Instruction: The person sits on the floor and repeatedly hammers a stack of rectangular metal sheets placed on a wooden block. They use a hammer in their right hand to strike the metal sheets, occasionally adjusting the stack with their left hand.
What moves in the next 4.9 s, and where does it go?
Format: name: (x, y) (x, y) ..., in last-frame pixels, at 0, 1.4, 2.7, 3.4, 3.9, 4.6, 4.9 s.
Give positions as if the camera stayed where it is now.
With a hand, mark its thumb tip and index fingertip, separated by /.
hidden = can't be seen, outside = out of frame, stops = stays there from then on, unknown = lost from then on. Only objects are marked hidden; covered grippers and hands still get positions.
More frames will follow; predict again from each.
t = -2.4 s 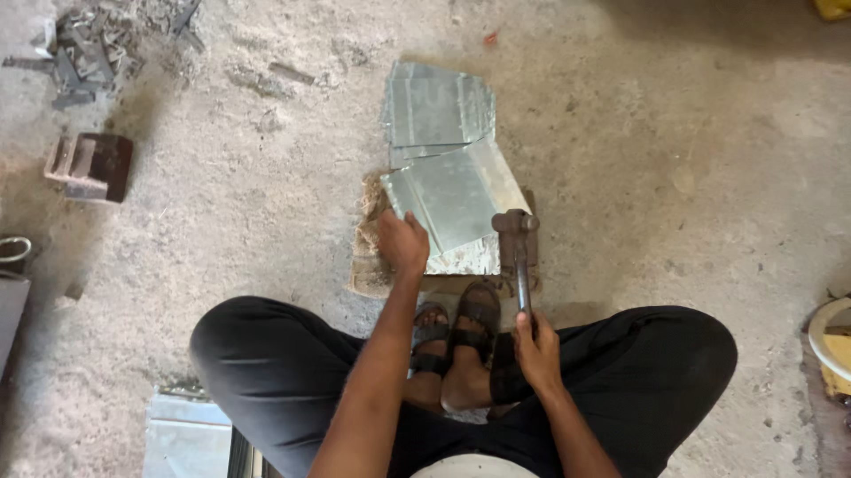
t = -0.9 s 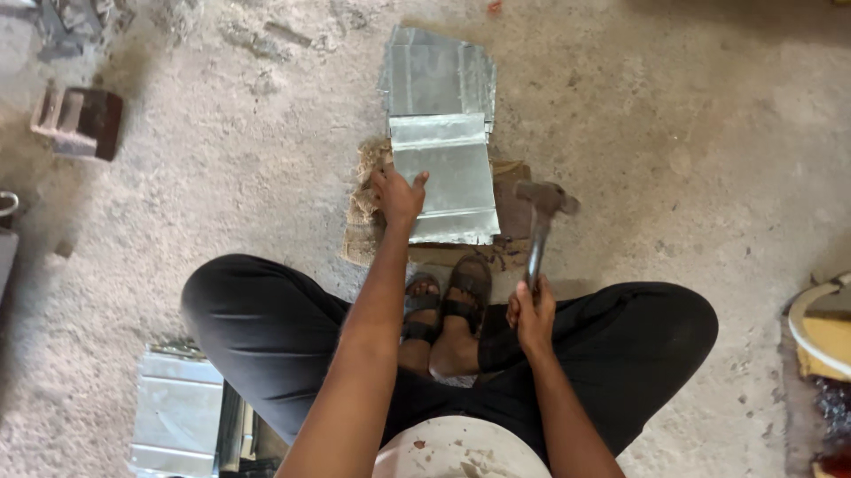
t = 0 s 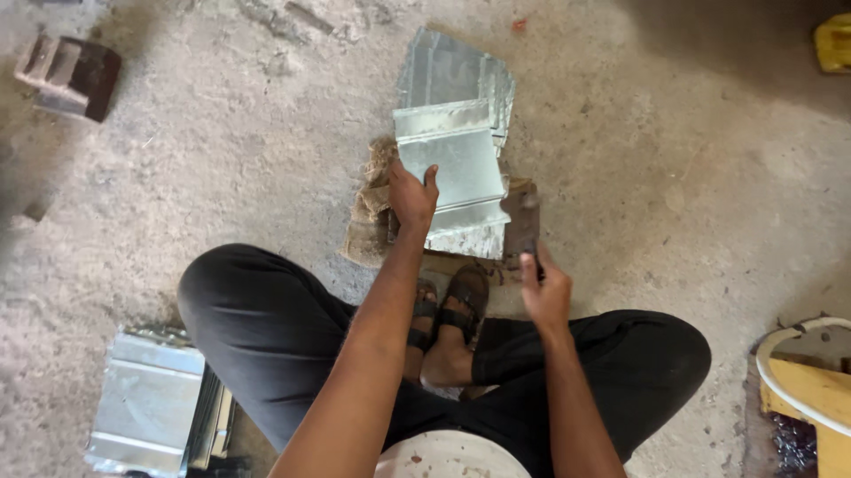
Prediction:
ball-peen hammer: (535, 236) (479, 244) (488, 239) (508, 238) (528, 241) (524, 234) (512, 241)
rectangular metal sheet with creased edges: (451, 169) (451, 166) (443, 159) (437, 161) (436, 165) (402, 182) (398, 185)
left hand: (437, 161)/(401, 158) (433, 161)/(401, 159) (414, 161)/(396, 153) (410, 165)/(392, 159) (406, 167)/(389, 160) (417, 241)/(406, 243) (381, 224)/(356, 217)
right hand: (525, 256)/(535, 241) (482, 268)/(490, 251) (492, 258)/(499, 244) (508, 255)/(519, 243) (521, 261)/(533, 247) (516, 259)/(522, 246) (506, 265)/(518, 249)

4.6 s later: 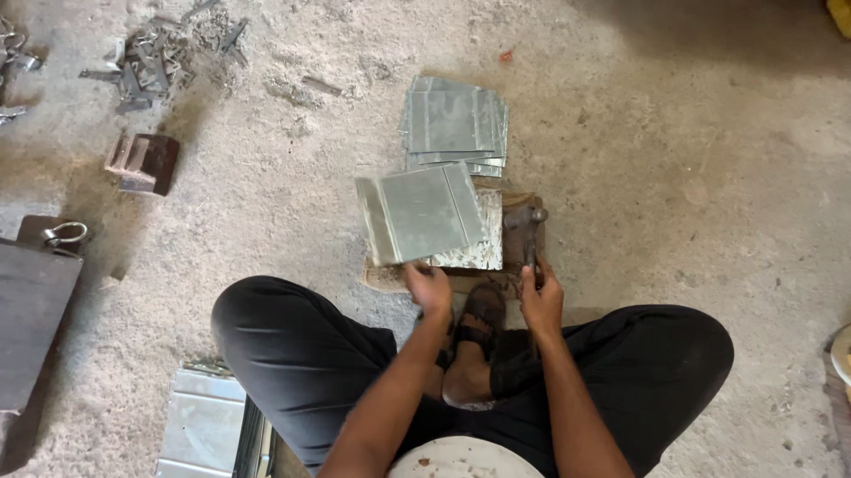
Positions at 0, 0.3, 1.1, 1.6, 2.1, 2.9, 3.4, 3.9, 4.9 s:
ball-peen hammer: (532, 246) (522, 254) (509, 263) (523, 266) (514, 265) (505, 259) (541, 244) (503, 270) (731, 359)
rectangular metal sheet with creased edges: (419, 212) (409, 213) (382, 219) (441, 219) (448, 221) (438, 205) stops
left hand: (438, 265)/(427, 267) (397, 248)/(375, 244) (421, 203)/(415, 207) (490, 268)/(493, 258) (412, 211)/(381, 204) (403, 208)/(384, 209) (416, 209)/(388, 203) stops
right hand: (525, 269)/(533, 258) (517, 276)/(529, 262) (503, 277)/(511, 259) (519, 273)/(517, 265) (508, 279)/(519, 259) (506, 286)/(508, 307) (551, 285)/(532, 293) (512, 300)/(511, 317) (674, 364)/(645, 316)

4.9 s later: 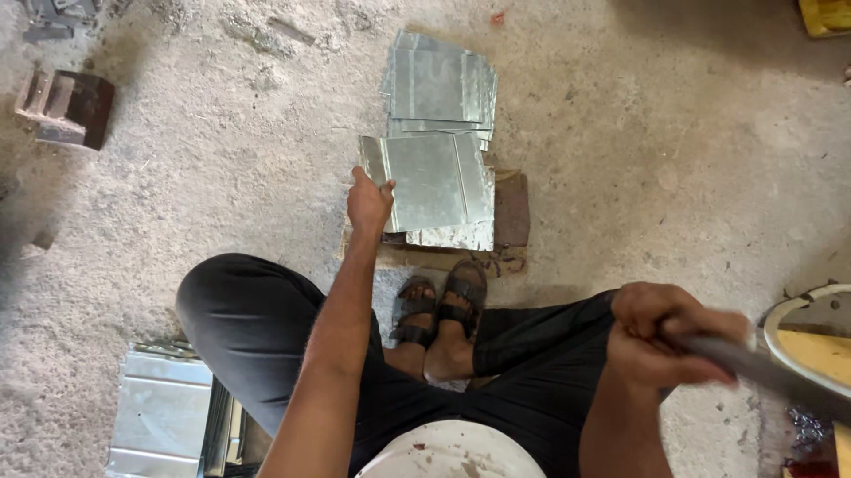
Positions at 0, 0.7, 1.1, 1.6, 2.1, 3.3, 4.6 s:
ball-peen hammer: (765, 372) (750, 358) (527, 209) (491, 238) (647, 299) (758, 338) (753, 335)
rectangular metal sheet with creased edges: (425, 181) (425, 183) (425, 181) (427, 181) (429, 185) (432, 204) (434, 220)
left hand: (392, 183)/(362, 176) (391, 184)/(361, 179) (391, 182)/(363, 178) (395, 182)/(366, 179) (396, 185)/(368, 180) (404, 205)/(362, 190) (402, 218)/(359, 197)
right hand: (713, 378)/(669, 320) (683, 358)/(651, 307) (535, 265)/(523, 281) (509, 270)/(508, 286) (593, 306)/(572, 279) (679, 341)/(641, 303) (669, 331)/(638, 288)

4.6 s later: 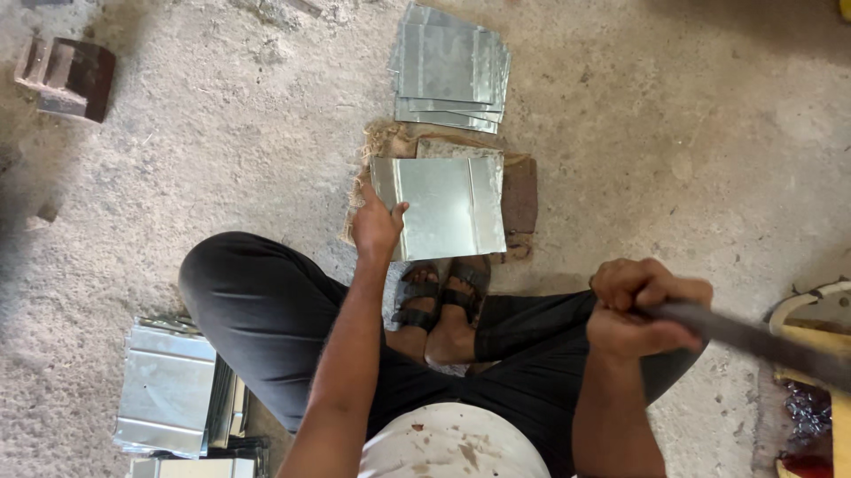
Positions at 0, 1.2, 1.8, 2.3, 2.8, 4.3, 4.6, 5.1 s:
ball-peen hammer: (758, 341) (682, 260) (569, 205) (498, 225) (557, 254) (500, 201) (759, 312) (620, 151)
right hand: (674, 333)/(643, 289) (620, 322)/(593, 296) (573, 275)/(550, 290) (514, 262)/(504, 280) (531, 281)/(523, 279) (510, 249)/(501, 273) (693, 320)/(647, 269) (607, 227)/(579, 243)

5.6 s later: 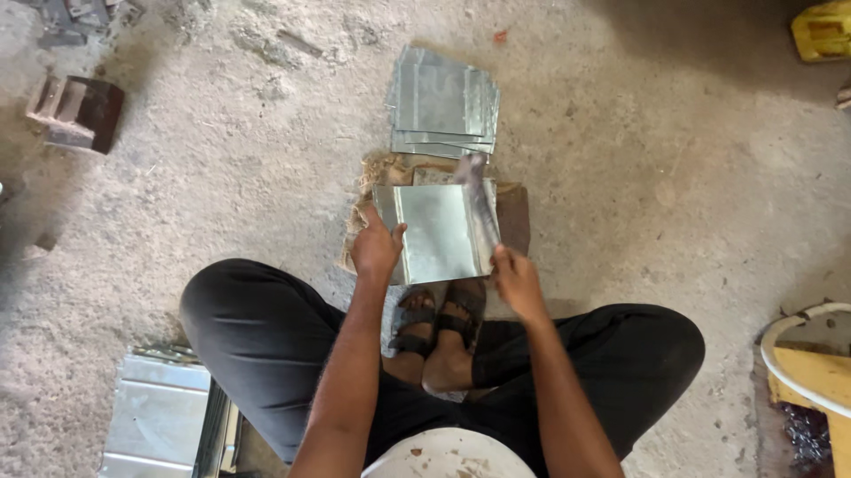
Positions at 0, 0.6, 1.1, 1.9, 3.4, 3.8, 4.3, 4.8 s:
ball-peen hammer: (484, 208) (489, 210) (537, 241) (533, 233) (473, 240) (476, 232) (695, 384) (587, 261)
rectangular metal sheet with creased edges: (436, 234) (435, 232) (435, 212) (434, 200) (415, 192) (416, 189) (421, 194) (422, 193)
left hand: (404, 226)/(368, 209) (403, 224)/(368, 214) (394, 203)/(376, 197) (423, 200)/(390, 181) (393, 182)/(342, 171) (400, 180)/(355, 191) (407, 181)/(368, 192) (404, 178)/(369, 189)
right hand: (500, 247)/(493, 268) (498, 247)/(495, 266) (524, 270)/(527, 290) (524, 268)/(521, 283) (487, 276)/(483, 283) (480, 269)/(476, 276) (637, 368)/(630, 315) (562, 316)/(543, 315)

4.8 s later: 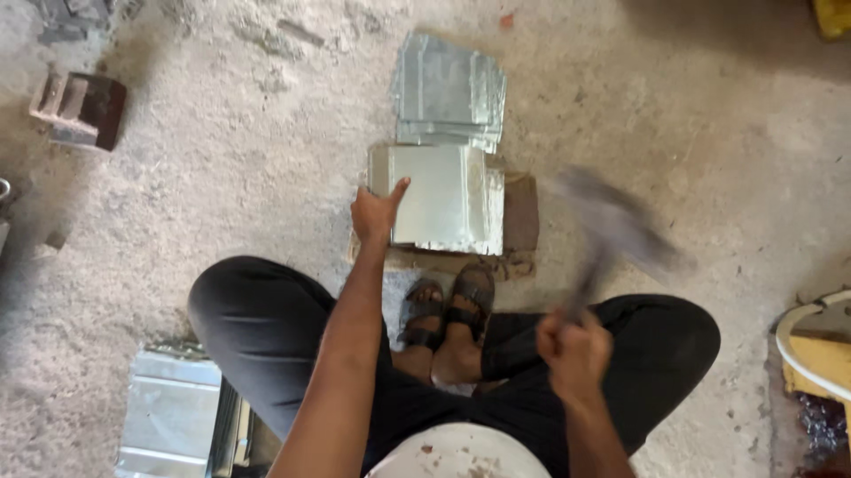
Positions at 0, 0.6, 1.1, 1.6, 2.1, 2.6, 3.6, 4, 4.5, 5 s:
ball-peen hammer: (597, 266) (610, 214) (504, 229) (507, 259) (718, 343) (744, 249) (511, 241) (750, 251) (610, 163) (516, 197)
rectangular metal sheet with creased edges: (428, 194) (427, 195) (426, 198) (425, 203) (425, 209) (430, 212) (434, 220) (433, 226) stops
left hand: (410, 179)/(374, 190) (407, 181)/(371, 189) (404, 185)/(371, 196) (401, 189)/(371, 202) (398, 197)/(369, 212) (404, 197)/(373, 216) (406, 205)/(379, 224) stops
right hand: (571, 323)/(551, 320) (588, 290)/(564, 299) (515, 282)/(512, 303) (508, 292)/(511, 296) (619, 315)/(597, 291) (663, 294)/(625, 273) (515, 275)/(512, 277) (649, 285)/(618, 266) (591, 244)/(567, 258) (525, 237)/(520, 259)

